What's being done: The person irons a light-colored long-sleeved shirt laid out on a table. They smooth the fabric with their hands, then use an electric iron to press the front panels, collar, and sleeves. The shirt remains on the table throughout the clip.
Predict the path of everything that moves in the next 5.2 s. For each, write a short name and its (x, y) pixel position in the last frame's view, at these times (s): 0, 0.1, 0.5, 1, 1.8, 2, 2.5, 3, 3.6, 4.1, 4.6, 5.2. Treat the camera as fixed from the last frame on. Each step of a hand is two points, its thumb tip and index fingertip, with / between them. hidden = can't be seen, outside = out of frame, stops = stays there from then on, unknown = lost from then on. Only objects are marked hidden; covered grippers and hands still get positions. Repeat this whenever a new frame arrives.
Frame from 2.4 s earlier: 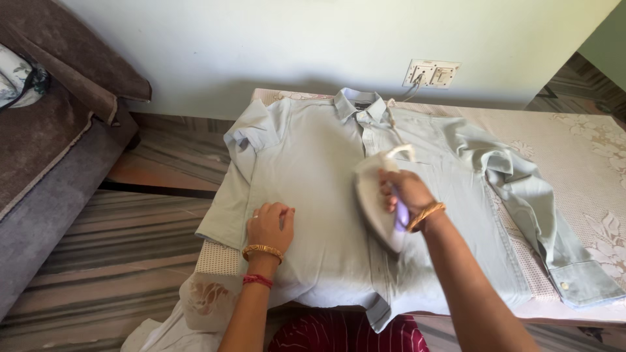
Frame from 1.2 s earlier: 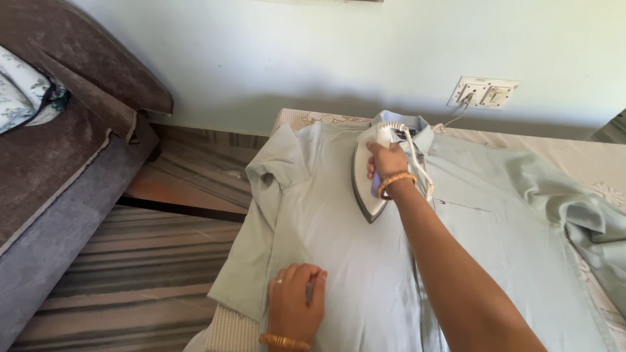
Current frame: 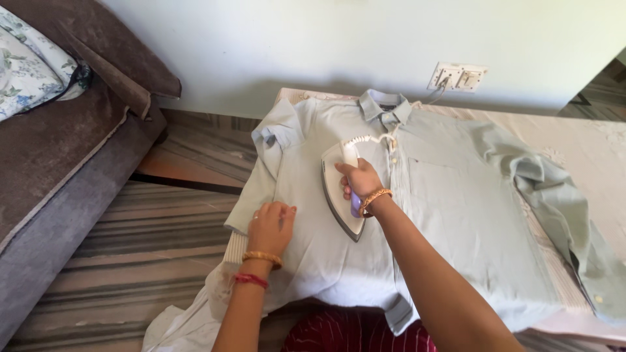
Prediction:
white and purple electric iron: (344, 189) (346, 191) (347, 195) (347, 193) (346, 193) (346, 193) (347, 184) (347, 190) (346, 193) (340, 173) (338, 179) (332, 189)
right hand: (337, 165)/(344, 167) (338, 169)/(346, 171) (338, 172)/(347, 174) (338, 170)/(346, 173) (337, 170)/(344, 173) (338, 169)/(345, 174) (337, 159)/(344, 163) (336, 165)/(348, 168) (335, 166)/(346, 171) (331, 146)/(339, 152) (328, 152)/(336, 158) (322, 162)/(330, 167)

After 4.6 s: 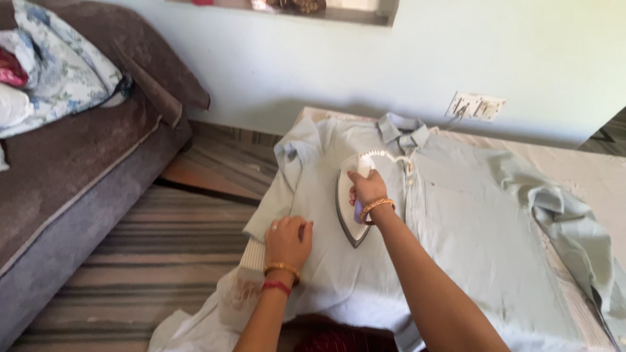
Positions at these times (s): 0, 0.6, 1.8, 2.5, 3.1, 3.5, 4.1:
white and purple electric iron: (357, 198) (351, 208) (350, 227) (368, 166) (356, 152) (335, 198) (373, 196)
left hand: (310, 223)/(304, 228) (311, 224)/(306, 229) (298, 217)/(295, 222) (304, 223)/(300, 228) stops
right hand: (349, 172)/(357, 178) (343, 181)/(351, 187) (345, 202)/(351, 207) (363, 141)/(368, 148) (346, 129)/(353, 134) (328, 175)/(333, 180) (368, 170)/(374, 178)

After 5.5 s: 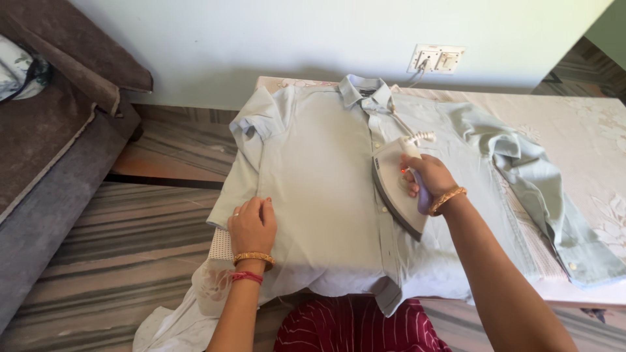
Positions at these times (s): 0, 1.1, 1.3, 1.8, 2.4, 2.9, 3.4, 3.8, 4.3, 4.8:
white and purple electric iron: (402, 184) (397, 130) (394, 118) (387, 128) (386, 135) (385, 135) (422, 177) (451, 170) (447, 135) (447, 151)
left hand: (268, 200)/(265, 208) (333, 121)/(326, 115) (357, 93)/(353, 78) (363, 108)/(357, 109) (364, 117)/(360, 117) (361, 117)/(360, 117) (361, 115)/(360, 114) (371, 127)/(366, 116) (381, 178)/(364, 150) (382, 180)/(367, 155)
right hand: (404, 157)/(405, 165) (400, 107)/(397, 111) (397, 97)/(393, 106) (386, 119)/(385, 125) (384, 127)/(383, 132) (382, 125)/(384, 133) (421, 172)/(422, 180) (449, 157)/(452, 168) (442, 122)/(445, 130) (440, 140)/(440, 147)

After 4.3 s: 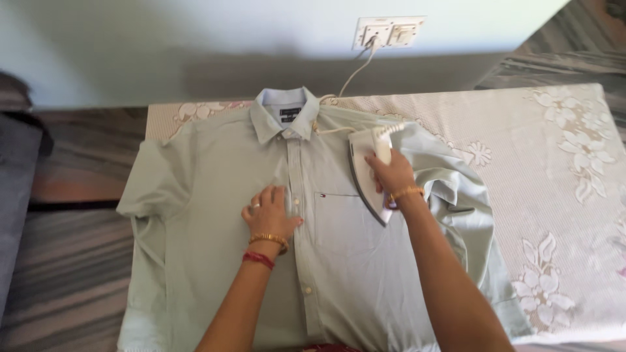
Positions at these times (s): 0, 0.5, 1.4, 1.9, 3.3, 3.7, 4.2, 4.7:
white and purple electric iron: (374, 172) (370, 197) (339, 231) (347, 236) (353, 242) (329, 257) (326, 253) (331, 251)
left hand: (300, 222)/(282, 188) (303, 222)/(286, 192) (182, 259)/(164, 247) (188, 251)/(171, 241) (213, 248)/(201, 242) (214, 245)/(202, 239) (308, 280)/(292, 274) (282, 274)/(275, 271)
right hand: (367, 157)/(373, 163) (361, 186)/(365, 188) (336, 213)/(343, 222) (343, 225)/(353, 226) (347, 225)/(356, 229) (320, 247)/(329, 247) (317, 239)/(326, 240) (322, 235)/(329, 235)

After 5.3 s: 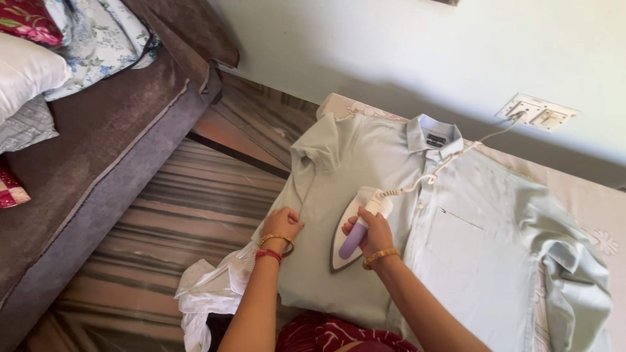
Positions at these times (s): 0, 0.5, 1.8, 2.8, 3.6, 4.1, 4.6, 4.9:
white and purple electric iron: (359, 228) (343, 210) (338, 227) (372, 221) (379, 217) (381, 220) (483, 270) (486, 276)
left hand: (302, 225)/(296, 222) (300, 222)/(295, 219) (293, 203)/(289, 211) (303, 230)/(294, 218) (302, 230)/(291, 219) (302, 233)/(291, 221) (306, 227)/(292, 214) (336, 229)/(325, 208)
right hand: (362, 208)/(362, 213) (346, 185)/(339, 196) (338, 208)/(340, 223) (374, 201)/(371, 214) (380, 193)/(377, 210) (382, 196)/(378, 212) (483, 246)/(479, 257) (492, 254)/(489, 271)

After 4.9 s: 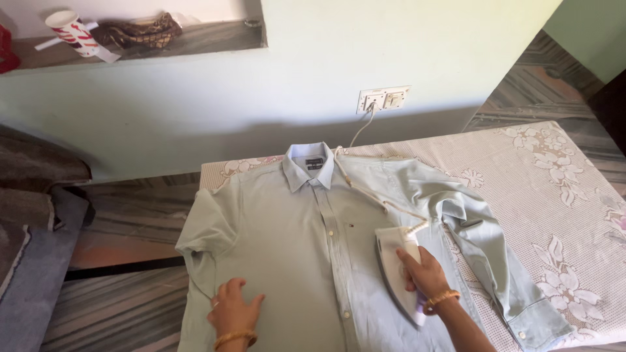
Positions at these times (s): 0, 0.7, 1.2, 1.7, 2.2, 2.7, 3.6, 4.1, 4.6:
white and purple electric iron: (402, 271) (387, 246) (391, 250) (403, 255) (448, 247) (469, 150) (468, 156) (475, 161) (475, 161)
left hand: (260, 300)/(240, 284) (274, 291)/(251, 270) (276, 290)/(254, 270) (284, 284)/(265, 261) (321, 273)/(298, 237) (321, 276)/(299, 241) (320, 272)/(298, 236) (308, 260)/(286, 243) (231, 290)/(207, 294)
right hand: (397, 250)/(404, 263) (384, 227)/(392, 239) (387, 231)/(393, 243) (395, 240)/(401, 249) (442, 239)/(445, 226) (475, 156)/(472, 143) (477, 155)/(479, 140) (425, 229)/(430, 216) (425, 255)/(438, 255)

